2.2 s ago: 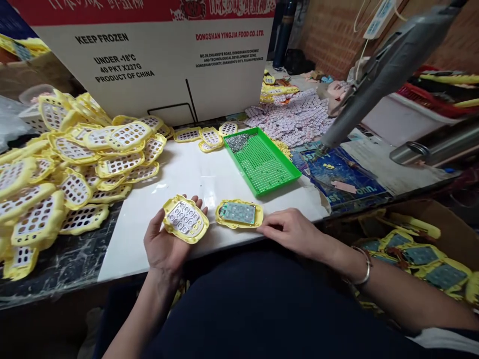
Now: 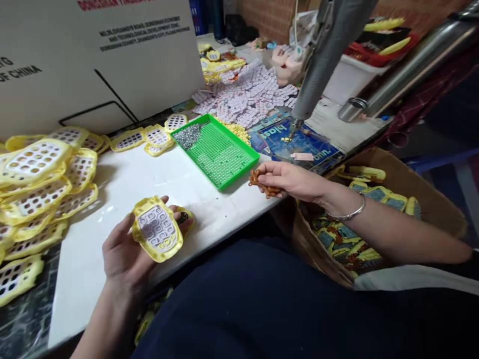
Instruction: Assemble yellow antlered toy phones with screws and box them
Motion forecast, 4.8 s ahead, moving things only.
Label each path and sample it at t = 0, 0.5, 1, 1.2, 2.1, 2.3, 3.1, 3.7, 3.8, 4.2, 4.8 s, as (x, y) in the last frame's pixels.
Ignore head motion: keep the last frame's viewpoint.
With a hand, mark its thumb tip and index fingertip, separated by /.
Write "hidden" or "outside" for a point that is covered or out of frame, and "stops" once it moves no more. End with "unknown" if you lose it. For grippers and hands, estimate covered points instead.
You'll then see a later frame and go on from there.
yellow phone front shell with keypad: (157, 228) (122, 242) (127, 244) (129, 244) (127, 244) (128, 243) (130, 245) (128, 250) (106, 258) (130, 251) (152, 239)
yellow phone back shell with circuit board: (184, 218) (184, 218) (184, 218) (184, 218) (184, 218) (184, 218) (184, 218) (184, 218) (184, 218) (168, 230) (174, 218)
brown toy antlers: (263, 183) (197, 193) (182, 212) (183, 211) (180, 213) (182, 213) (187, 211) (184, 211) (183, 212) (168, 201) (156, 197)
left hand: (133, 211)/(158, 195) (83, 230)/(116, 208) (92, 236)/(118, 215) (94, 235)/(121, 214) (98, 234)/(119, 217) (100, 235)/(119, 217) (102, 238)/(122, 218) (94, 242)/(118, 223) (65, 251)/(90, 230) (105, 237)/(118, 223) (105, 227)/(145, 208)
right hand: (252, 180)/(255, 182) (191, 196)/(181, 183) (175, 213)/(172, 203) (177, 214)/(176, 203) (178, 217)/(176, 216) (179, 217)/(177, 213) (179, 210)/(182, 208) (177, 207)/(176, 198) (185, 210)/(196, 213) (182, 230)/(180, 215) (165, 218)/(175, 204)

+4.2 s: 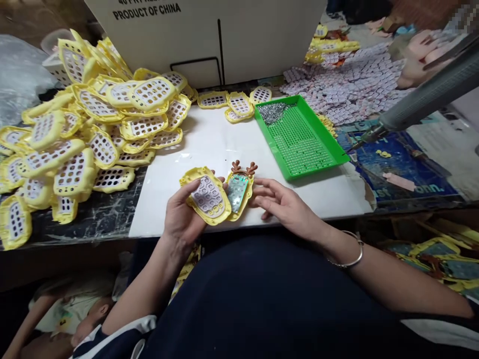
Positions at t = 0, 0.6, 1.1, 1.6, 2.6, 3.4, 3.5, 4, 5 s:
yellow phone front shell with keypad: (207, 196) (228, 195) (223, 199) (229, 196) (229, 191) (235, 190) stops
yellow phone back shell with circuit board: (239, 193) (252, 185) (227, 191) (232, 189) (232, 186) (237, 185) (238, 183) stops
brown toy antlers: (244, 168) (239, 159) (201, 173) (204, 174) (211, 166) stops
left hand: (195, 176)/(204, 169) (196, 168)/(232, 165) (198, 169)/(218, 168) (195, 171)/(225, 164) (191, 173)/(230, 164) (215, 167)/(227, 162) (204, 169)/(226, 160) (193, 173)/(227, 158) (233, 173)/(225, 161)
right hand: (253, 199)/(247, 185) (255, 181)/(254, 173) (236, 200)/(233, 179) (233, 208)/(226, 173) (232, 200)/(227, 168) (231, 208)/(237, 162) (232, 204)/(236, 162) (232, 201)/(233, 163) (236, 200)/(229, 166)

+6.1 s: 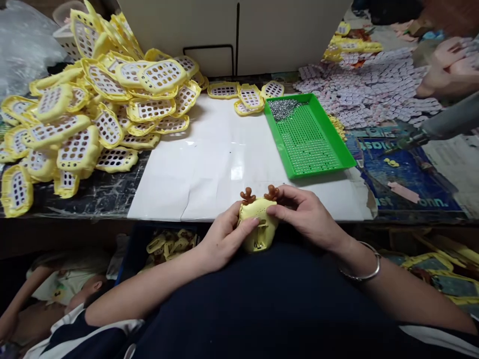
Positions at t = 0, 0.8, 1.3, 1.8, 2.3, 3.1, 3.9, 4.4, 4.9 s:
yellow phone front shell with keypad: (257, 226) (257, 217) (262, 203) (266, 197) (258, 194) (254, 201) (255, 201) (241, 192) (246, 187)
yellow phone back shell with circuit board: (257, 224) (257, 216) (262, 200) (266, 190) (258, 190) (254, 196) (255, 195) (241, 188) (246, 183)
brown toy antlers: (260, 194) (255, 194) (275, 173) hidden hidden hidden hidden hidden hidden
left hand: (259, 215)/(261, 212) (253, 218)/(255, 212) (262, 205)/(257, 194) (259, 204)/(262, 192) (254, 200)/(258, 192) (249, 207)/(252, 194) (242, 188)/(249, 189) (238, 197)/(239, 179) (242, 194)/(243, 180)
right hand: (263, 208)/(264, 205) (266, 207)/(262, 201) (280, 189)/(277, 182) (269, 196)/(266, 184) (260, 194)/(255, 188) (258, 201)/(254, 187) (260, 195)/(254, 182) (253, 198)/(247, 182) (250, 191)/(246, 178)

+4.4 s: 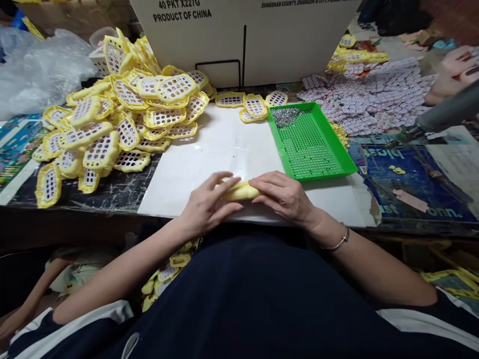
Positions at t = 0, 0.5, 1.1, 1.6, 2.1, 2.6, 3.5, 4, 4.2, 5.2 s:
yellow phone front shell with keypad: (241, 193) (246, 189) (257, 192) (242, 211) (229, 170) (235, 162) (271, 182) stops
yellow phone back shell with circuit board: (241, 189) (246, 185) (256, 187) (243, 206) (222, 168) (229, 160) (271, 180) stops
brown toy antlers: hidden hidden hidden (268, 175) (241, 138) (241, 130) (264, 150) stops
gray electric screwdriver: (448, 112) (448, 112) (448, 112) (448, 112) (425, 82) (411, 65) (368, 51) (397, 26) (444, 35) (465, 45)
left hand: (237, 198)/(240, 182) (242, 196)/(244, 183) (251, 198)/(259, 186) (233, 188)/(252, 184) (232, 162)/(247, 159) (233, 151)/(247, 154) (279, 164)/(272, 162) stops
right hand: (252, 200)/(247, 185) (249, 192)/(246, 181) (248, 197)/(247, 184) (242, 235)/(237, 231) unknown

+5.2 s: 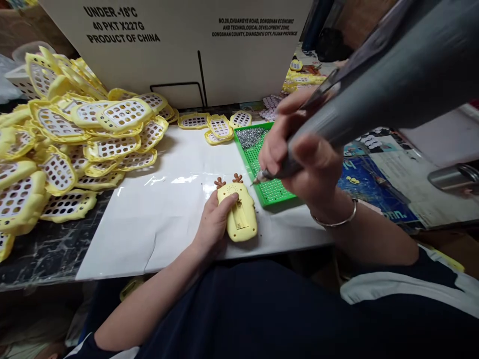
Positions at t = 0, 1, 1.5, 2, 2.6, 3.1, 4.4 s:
yellow phone front shell with keypad: (238, 214) (239, 217) (240, 220) (244, 221) (232, 205) (231, 205) (225, 203)
yellow phone back shell with circuit board: (238, 211) (239, 214) (240, 217) (244, 218) (232, 202) (231, 202) (225, 200)
brown toy antlers: (228, 181) (230, 181) (230, 183) (228, 186) (221, 171) (220, 172) (213, 173)
gray electric screwdriver: (382, 85) (333, 62) (333, 89) (320, 99) (328, 74) (316, 81) (330, 120)
left hand: (241, 192)/(237, 188) (243, 196)/(238, 190) (244, 199)/(239, 189) (246, 200)/(241, 192) (235, 195)/(235, 183) (231, 194)/(233, 181) (227, 193)/(227, 177)
right hand: (281, 132)/(278, 112) (279, 89)/(285, 89) (244, 137)/(252, 123) (235, 165)/(238, 153) (284, 96)/(284, 99) (277, 103)/(279, 105) (263, 185)/(253, 164)

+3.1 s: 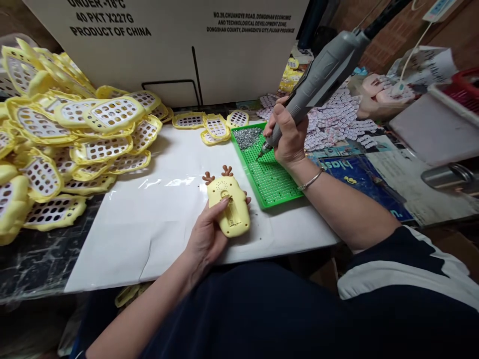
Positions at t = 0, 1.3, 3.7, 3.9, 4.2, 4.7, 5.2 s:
yellow phone front shell with keypad: (229, 208) (223, 207) (217, 203) (222, 208) (226, 214) (213, 252) (212, 270)
yellow phone back shell with circuit board: (229, 205) (223, 203) (217, 199) (222, 205) (227, 212) (213, 257) (212, 263)
brown toy antlers: (218, 175) (210, 176) (209, 174) (211, 178) (215, 180) (239, 238) (241, 251)
gray electric screwdriver: (316, 80) (338, 126) hidden (278, 183) (393, 110) (444, 163) (444, 163)
left hand: (229, 198)/(231, 183) (225, 197)/(225, 180) (226, 191)/(224, 183) (230, 193)/(229, 179) (231, 199)/(227, 186) (211, 249)/(211, 216) (213, 285)/(205, 265)
right hand: (277, 103)/(278, 105) (267, 196)/(254, 171) unknown

